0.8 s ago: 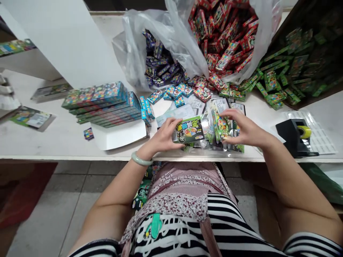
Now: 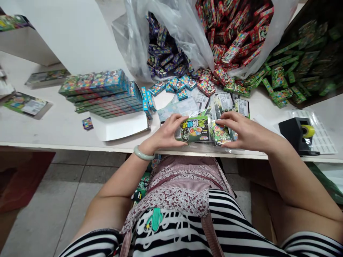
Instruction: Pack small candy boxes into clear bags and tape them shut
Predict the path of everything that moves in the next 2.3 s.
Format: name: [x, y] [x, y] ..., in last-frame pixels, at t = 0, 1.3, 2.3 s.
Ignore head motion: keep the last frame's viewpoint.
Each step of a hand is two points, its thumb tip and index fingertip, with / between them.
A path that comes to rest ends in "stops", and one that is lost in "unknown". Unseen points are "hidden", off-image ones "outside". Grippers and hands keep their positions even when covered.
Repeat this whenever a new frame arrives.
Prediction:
clear bag with green and black printed card: [195, 130] [189, 123] [190, 124]
small red candy box: [206, 87] [206, 87] [212, 115]
left hand: [187, 145]/[190, 117] [187, 140]/[183, 113] [187, 141]/[182, 113]
right hand: [221, 142]/[213, 122] [217, 98]/[213, 95] [215, 121]/[215, 102]

